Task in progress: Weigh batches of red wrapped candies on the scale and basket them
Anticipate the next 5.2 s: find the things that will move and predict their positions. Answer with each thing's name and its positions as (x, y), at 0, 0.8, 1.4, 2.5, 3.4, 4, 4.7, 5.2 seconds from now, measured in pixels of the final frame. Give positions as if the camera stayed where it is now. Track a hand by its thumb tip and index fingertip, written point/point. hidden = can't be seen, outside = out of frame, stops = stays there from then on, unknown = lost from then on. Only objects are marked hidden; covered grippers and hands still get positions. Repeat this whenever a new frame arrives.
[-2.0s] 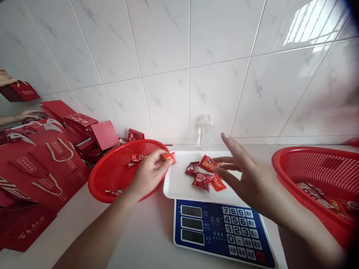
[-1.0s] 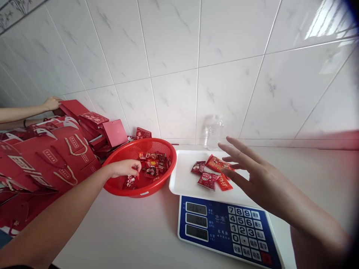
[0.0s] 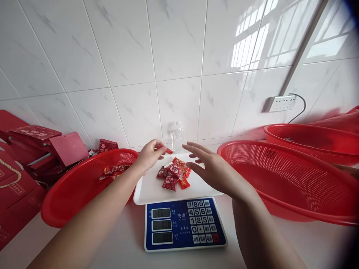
small orange-red candy with gold lettering: (169, 151) (153, 165) (141, 155) (138, 155) (138, 156) (136, 156) (140, 158) (144, 160)
large red and gold snack packet: (182, 166) (182, 166) (182, 166) (182, 166) (182, 166) (182, 166) (182, 166) (190, 168)
dark red packet with white print: (173, 171) (173, 171) (173, 171) (173, 171) (173, 171) (171, 171) (211, 160) (189, 178)
left hand: (169, 148)/(166, 149) (150, 158)/(148, 161) (137, 154)/(135, 154) (132, 155)/(131, 155) (131, 155)/(132, 155) (130, 155)/(131, 154) (133, 157)/(134, 156) (136, 158)/(137, 157)
right hand: (189, 162)/(182, 146) (187, 160)/(181, 154) (181, 177)/(174, 167) (181, 185)/(167, 180) (222, 166)/(217, 159) (167, 178)/(166, 164) (207, 165)/(207, 164) (191, 182)/(191, 175)

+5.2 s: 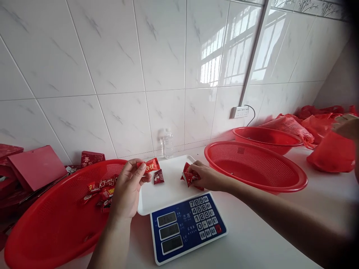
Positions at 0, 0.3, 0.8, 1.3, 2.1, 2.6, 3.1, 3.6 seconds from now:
small orange-red candy with gold lettering: (152, 165) (152, 165) (150, 165) (149, 164) (168, 173) (162, 173) (169, 177) (177, 175)
large red and gold snack packet: (188, 170) (211, 150) (252, 175) stops
dark red packet with white print: (190, 178) (213, 155) (230, 169) stops
left hand: (146, 163)/(143, 164) (147, 163)/(144, 164) (145, 163)/(141, 163) (144, 162)/(140, 162) (166, 173)/(164, 172) (168, 173)/(169, 169) (171, 172)/(175, 176) (159, 175)/(159, 172)
right hand: (191, 182)/(189, 176) (215, 158)/(212, 154) (183, 174)/(176, 162) (164, 184)/(161, 185) (200, 167)/(194, 159) (168, 173)/(176, 180) (172, 173)/(174, 183) (180, 171)/(177, 173)

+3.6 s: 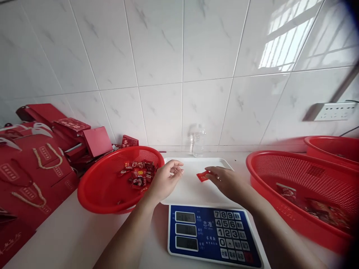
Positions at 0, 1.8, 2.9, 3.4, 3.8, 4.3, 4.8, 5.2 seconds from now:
red oblong packet with white label: hidden hidden hidden hidden (204, 192) (209, 187) stops
small red and white candy: hidden hidden hidden (147, 153) (191, 167) stops
right hand: (208, 172)/(204, 174) (212, 172)/(207, 167) (213, 172)/(208, 166) (213, 173)/(207, 166) (213, 176)/(206, 167) (209, 186)/(200, 174) (207, 182)/(200, 172) (209, 183)/(201, 172)

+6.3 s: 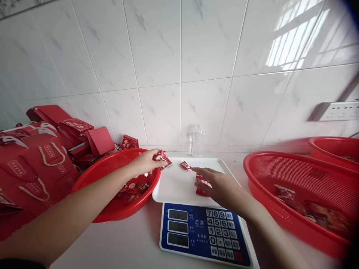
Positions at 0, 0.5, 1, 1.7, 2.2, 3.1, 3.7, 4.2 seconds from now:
red square packet with white floral print: (164, 160) (188, 185) stops
slim red candy with gold characters: hidden (182, 161) (190, 158) (220, 163) (219, 162) (217, 160) (216, 162) (219, 162)
left hand: (168, 162)/(163, 161) (187, 163)/(189, 160) (192, 160)/(197, 153) (200, 179)/(190, 160) (216, 188)/(210, 178) (124, 180)/(123, 174) (130, 194)/(140, 175) unknown
right hand: (198, 180)/(190, 169) (211, 177)/(205, 165) (209, 176)/(203, 164) (215, 165)/(209, 155) (217, 165)/(210, 155) (209, 163)/(210, 154) (208, 163)/(209, 155) (211, 162)/(210, 154)

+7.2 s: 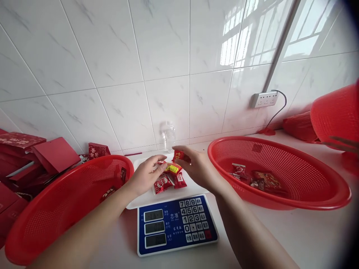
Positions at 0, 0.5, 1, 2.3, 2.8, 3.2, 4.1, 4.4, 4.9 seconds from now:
slim red candy with gold characters: (179, 155) (154, 174) (152, 181) (154, 176) (155, 178) (152, 183) (88, 156) (85, 158) (83, 161)
left hand: (167, 164)/(168, 159) (161, 172)/(155, 164) (149, 178)/(147, 191) (149, 171)/(148, 192) (151, 176)/(156, 195) (142, 175)/(145, 198) (97, 162)/(92, 162) stops
right hand: (177, 160)/(171, 149) (157, 172)/(159, 175) (152, 176)/(158, 185) (151, 173)/(155, 194) (153, 176)/(159, 195) (156, 177)/(162, 200) (168, 167)/(172, 189) (170, 166)/(174, 187) (172, 165)/(175, 187)

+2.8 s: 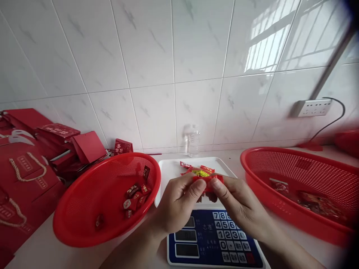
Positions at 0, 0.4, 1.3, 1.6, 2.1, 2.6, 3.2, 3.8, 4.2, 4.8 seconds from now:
slim red candy with gold characters: (208, 182) (204, 186) (130, 150) (127, 152) (125, 154) hidden hidden hidden hidden hidden
left hand: (206, 179)/(208, 201) (197, 176)/(195, 202) (135, 157)/(135, 156) (135, 158)/(135, 155) (135, 158)/(134, 155) (136, 157)/(135, 154) (225, 210)/(216, 204) (219, 205)/(210, 201) (159, 168)/(157, 169) (153, 173)/(152, 172)
right hand: (209, 180)/(210, 202) (212, 181)/(214, 208) (230, 172)/(231, 198) (234, 171)/(233, 196) (235, 171)/(235, 196) (235, 173)/(233, 196) (209, 199)/(211, 214) (204, 198)/(208, 210) (214, 188)/(214, 195) (221, 191)/(216, 193)

